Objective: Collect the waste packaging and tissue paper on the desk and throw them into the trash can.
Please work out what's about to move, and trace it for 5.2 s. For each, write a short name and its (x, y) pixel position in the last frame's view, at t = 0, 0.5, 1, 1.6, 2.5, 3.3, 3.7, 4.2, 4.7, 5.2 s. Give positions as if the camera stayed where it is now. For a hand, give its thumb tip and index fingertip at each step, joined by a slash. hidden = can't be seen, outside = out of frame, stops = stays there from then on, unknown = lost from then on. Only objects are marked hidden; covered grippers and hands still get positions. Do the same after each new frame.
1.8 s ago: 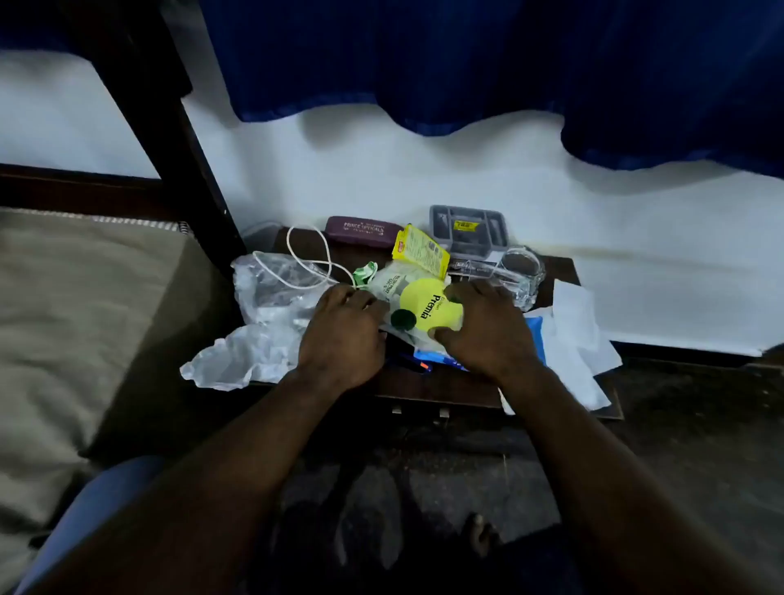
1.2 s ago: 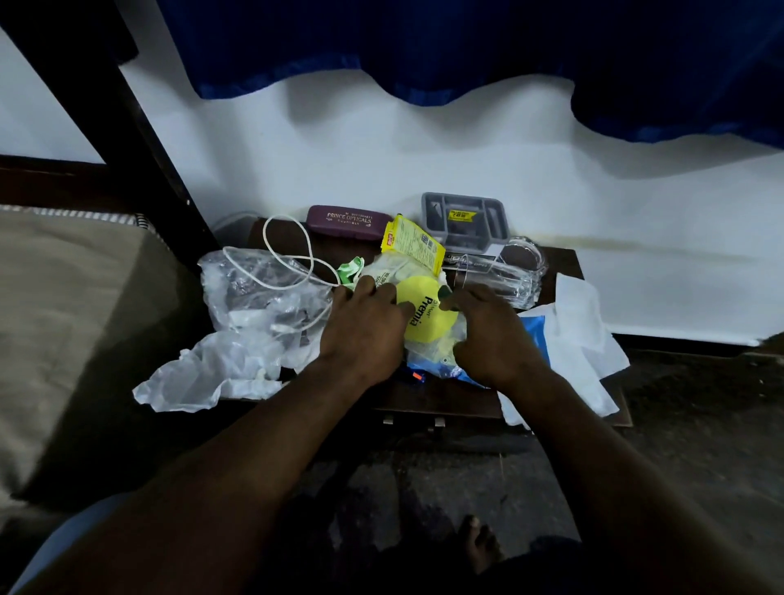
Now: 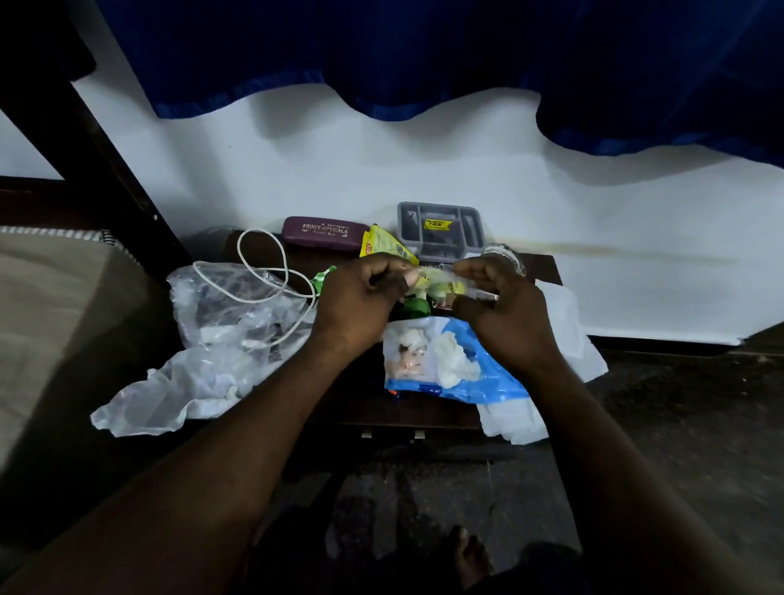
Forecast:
clear wrapper with yellow Premia label: (439, 285) (447, 250) (396, 287) (342, 272) (358, 290) (368, 294) (373, 299) (359, 284) (366, 289) (364, 290)
yellow packet: (385, 243) hidden hidden (391, 259) (366, 252) (386, 268) (393, 271) (376, 258) (380, 264) (380, 266)
blue wipes packet: (456, 362) (456, 362) (456, 362) (456, 362) (456, 362) (456, 362) (456, 362) (454, 364) (453, 370) (468, 341)
small crumpled white tissue: (454, 361) (454, 361) (454, 361) (454, 361) (454, 361) (454, 361) (448, 353) (385, 360) stops
left hand: (410, 274)/(415, 274) (405, 267)/(408, 234) (385, 239)/(401, 244) (325, 275)/(312, 250) (341, 289)/(353, 267) (347, 283)/(347, 261) (350, 286)/(358, 260) (338, 276)/(339, 248) (344, 279)/(345, 251) (343, 280)/(343, 257)
right hand: (452, 296)/(457, 269) (506, 259)/(512, 242) (436, 291)/(411, 246) (424, 253)/(412, 251) (386, 254)/(370, 230) (452, 329)/(470, 325) (446, 354)/(461, 342) (437, 372)/(451, 323) (453, 343)/(445, 318) (467, 305)/(466, 296)

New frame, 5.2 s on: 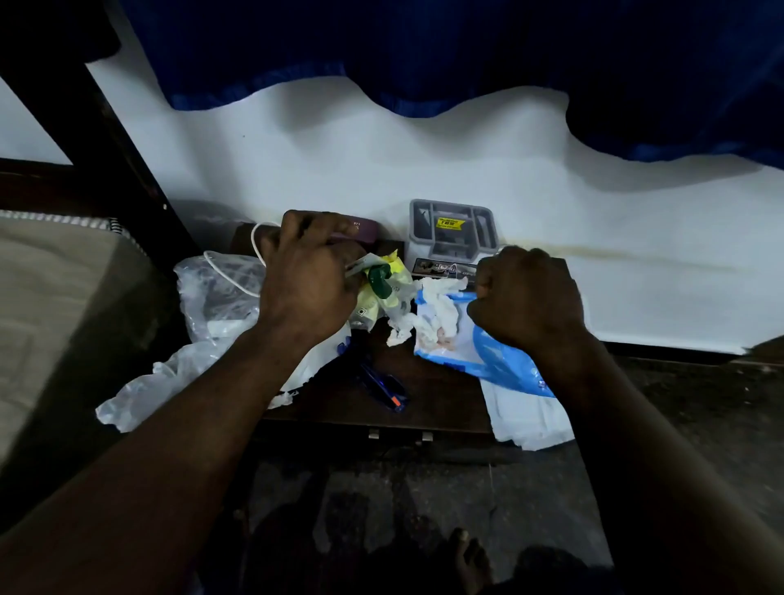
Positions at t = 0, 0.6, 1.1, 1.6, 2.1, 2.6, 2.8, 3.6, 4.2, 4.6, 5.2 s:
clear wrapper with yellow Premia label: (377, 288) (396, 310) (372, 303) (261, 241) (257, 240) (259, 240) (253, 239) (223, 194) (296, 219) (371, 299) (426, 286)
yellow packet: (393, 264) (413, 281) (342, 249) (259, 211) (254, 208) (254, 209) (247, 207) (216, 241) (290, 259) (392, 283) (448, 264)
blue wipes packet: (480, 343) (456, 243) (383, 246) (237, 140) (224, 137) (230, 139) (224, 136) (157, 88) (287, 126) (413, 251) (452, 231)
large crumpled white tissue: (159, 385) (159, 385) (159, 385) (159, 385) (159, 385) (159, 385) (159, 385) (180, 369) (408, 215) (544, 167) (461, 202)
clear plastic bag: (218, 294) (218, 294) (218, 294) (218, 294) (228, 321) (275, 314) (273, 316) (305, 318) stops
left hand: (356, 277)/(357, 254) (368, 300)/(382, 270) (343, 286)/(352, 274) (229, 225)/(214, 231) (224, 226)/(206, 228) (224, 226)/(209, 226) (219, 223)/(208, 222) (183, 200)/(156, 200) (275, 221)/(251, 136) (331, 288)/(346, 266) (384, 275)/(395, 246)
right hand: (483, 307)/(482, 298) (494, 252)/(496, 213) (372, 253)/(365, 226) (301, 356)/(298, 326) (308, 319)/(303, 311) (353, 335)/(351, 285) (358, 329)/(358, 270) (254, 348)/(262, 339) (460, 207)/(469, 188) (567, 195)/(566, 177) (535, 198)/(535, 190)

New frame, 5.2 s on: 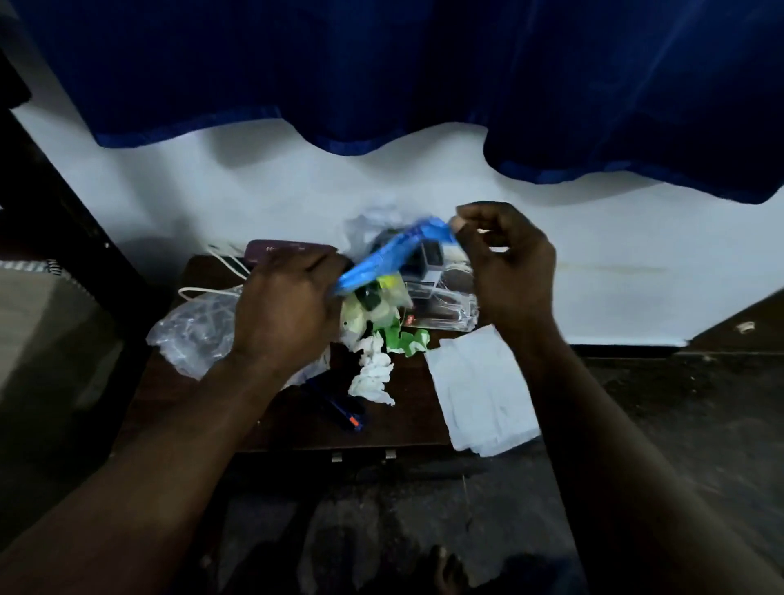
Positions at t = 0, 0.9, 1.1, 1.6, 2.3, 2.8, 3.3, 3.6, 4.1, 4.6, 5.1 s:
clear wrapper with yellow Premia label: (370, 307) (345, 262) (332, 252) (310, 247) (270, 238) (215, 248) (189, 244) (202, 247) (212, 252) (185, 254) (178, 253)
yellow packet: (390, 285) (324, 304) (318, 294) (299, 294) (265, 289) (205, 301) (184, 300) (184, 289) (203, 307) (175, 310) (170, 310)
blue wipes packet: (392, 254) (333, 201) (312, 192) (289, 187) (246, 177) (182, 180) (150, 175) (164, 179) (180, 185) (147, 192) (139, 191)
large crumpled white tissue: (386, 229) hidden hidden hidden hidden hidden hidden hidden hidden (109, 212) (106, 207)
clear plastic bag: (198, 334) (198, 334) (198, 334) (198, 334) (198, 334) (250, 344) (287, 314) (317, 294) (324, 306) (283, 331) (316, 361)
small crumpled white tissue: (372, 374) (380, 366) (419, 309) (405, 303) (382, 292) hidden hidden hidden hidden hidden hidden
left hand: (328, 300)/(338, 271) (317, 261)/(293, 217) (303, 258)/(288, 234) (288, 259)/(273, 232) (252, 251)/(236, 228) (184, 258)/(169, 232) (160, 255)/(142, 227) (174, 259)/(159, 230) (179, 257)/(162, 228) (140, 262)/(132, 232) (139, 257)/(127, 228)
right hand: (460, 220)/(460, 213) (382, 374)/(382, 359) (415, 321)/(430, 319) (395, 360)/(385, 329) (347, 281)/(381, 313) (252, 379)/(294, 335) (314, 250)/(329, 287) (346, 231)/(351, 250) (320, 245)/(343, 205) (296, 312)/(280, 316) (294, 341)/(262, 332)

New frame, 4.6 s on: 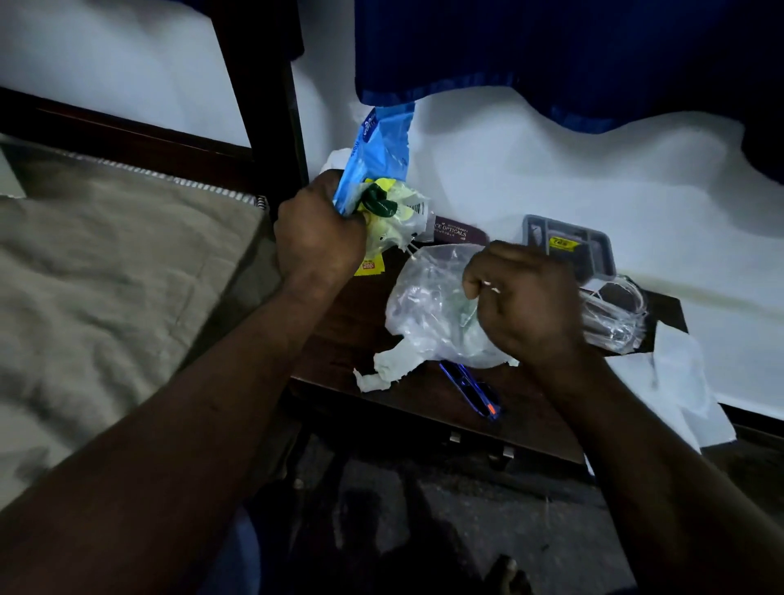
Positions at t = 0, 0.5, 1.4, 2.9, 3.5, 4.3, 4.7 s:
clear wrapper with yellow Premia label: (392, 212) (388, 210) (403, 216) outside outside hidden hidden
yellow packet: (370, 261) (368, 260) (378, 265) (774, 435) hidden hidden hidden
blue wipes packet: (380, 148) (376, 146) (392, 151) outside outside hidden hidden
large crumpled white tissue: (336, 162) (335, 158) (351, 163) hidden outside hidden hidden
clear plastic bag: (441, 304) (452, 340) (499, 331) outside outside (776, 426) (692, 425)
torn white tissue strip: (394, 363) (394, 363) (401, 337) outside outside (671, 324) (578, 343)
left hand: (358, 211)/(354, 183) (360, 207)/(353, 179) (369, 213)/(366, 187) (760, 372)/outside outside unknown
right hand: (491, 290)/(471, 290) (462, 317)/(436, 300) (398, 337)/(404, 330) outside outside (715, 308)/(708, 319) (591, 321)/(599, 306)

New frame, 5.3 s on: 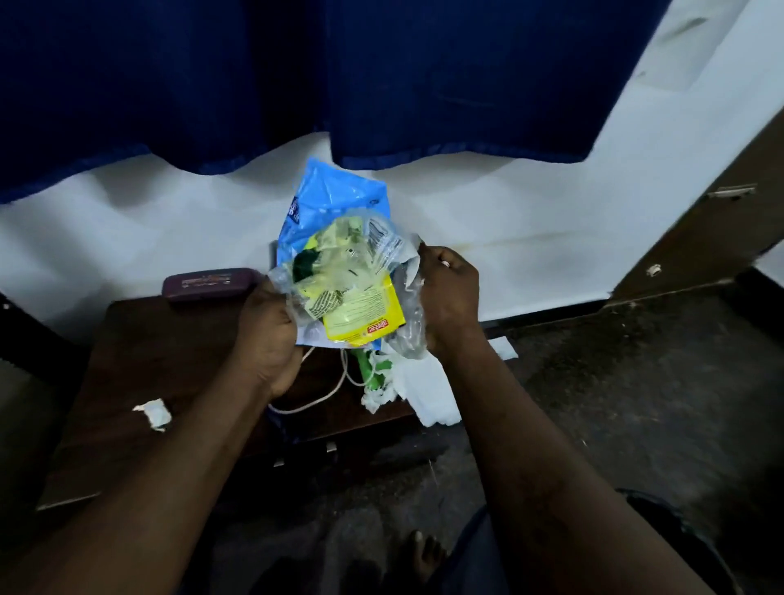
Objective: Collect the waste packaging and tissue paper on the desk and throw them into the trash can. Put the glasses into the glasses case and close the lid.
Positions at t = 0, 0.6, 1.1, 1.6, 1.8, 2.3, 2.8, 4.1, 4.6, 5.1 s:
clear wrapper with yellow Premia label: (345, 260) (692, 360) (717, 552) (698, 566) (695, 560) (687, 575) (657, 548) hidden hidden hidden
yellow packet: (365, 313) (650, 404) (695, 587) outside outside outside hidden hidden hidden hidden
blue wipes packet: (331, 202) (673, 302) (693, 496) (669, 515) (660, 510) outside (619, 526) hidden hidden hidden
large crumpled white tissue: (314, 334) (504, 478) (656, 593) outside outside hidden hidden hidden hidden hidden
clear plastic bag: (412, 319) (678, 434) outside outside outside hidden hidden hidden hidden hidden
green and white torn wrapper: (376, 377) (376, 377) (376, 377) (376, 377) (376, 377) (376, 377) (376, 377) (386, 376) (371, 362) (356, 357)
white cable: (325, 383) (325, 383) (325, 383) (325, 383) (325, 383) (325, 383) (325, 383) (325, 383) (333, 334) (322, 331)
left hand: (296, 300)/(307, 282) (662, 367)/(652, 355) (702, 566)/(674, 544) (671, 575)/(670, 573) (675, 564)/(642, 513) (673, 570)/(668, 536) (639, 573)/(630, 561) (377, 392)/(383, 372) (348, 405)/(340, 376) (309, 372)/(305, 363)
right hand: (411, 242)/(416, 272) (711, 357)/(681, 352) (761, 544)/(757, 559) (761, 560)/(732, 568) (765, 569)/(748, 577) (716, 578)/(724, 586) (636, 591)/(643, 586) (407, 366)/(410, 371) (364, 397)/(376, 350) (347, 365)/(355, 359)

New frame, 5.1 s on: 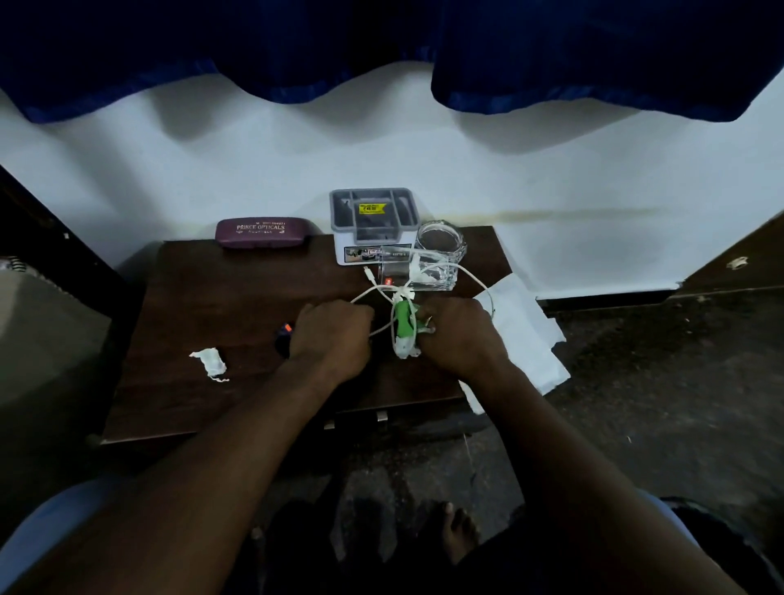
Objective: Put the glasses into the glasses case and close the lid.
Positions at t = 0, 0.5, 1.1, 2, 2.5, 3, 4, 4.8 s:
green and white torn wrapper: (405, 324) (431, 308) (461, 285) (471, 280) (459, 278) (466, 270) (464, 242) (491, 241)
white cable: (380, 294) (374, 308) (376, 311) (376, 311) (376, 311) (376, 311) (369, 319) (375, 328)
clear drinking glass: (419, 270) (419, 270) (419, 270) (417, 269) (411, 269) (410, 266) (396, 227) (411, 227)
left hand: (364, 337)/(359, 327) (323, 322)/(320, 310) (358, 294)/(363, 279) (380, 271)/(396, 266) (372, 288)/(405, 267) (374, 284)/(411, 263) (382, 244)/(390, 253) (401, 247)/(397, 260)
right hand: (408, 335)/(415, 328) (437, 309)/(455, 309) (473, 267)/(463, 266) (461, 285)/(457, 270) (449, 285)/(443, 277) (434, 269)/(437, 257) (411, 235)/(426, 210) (429, 227)/(450, 204)

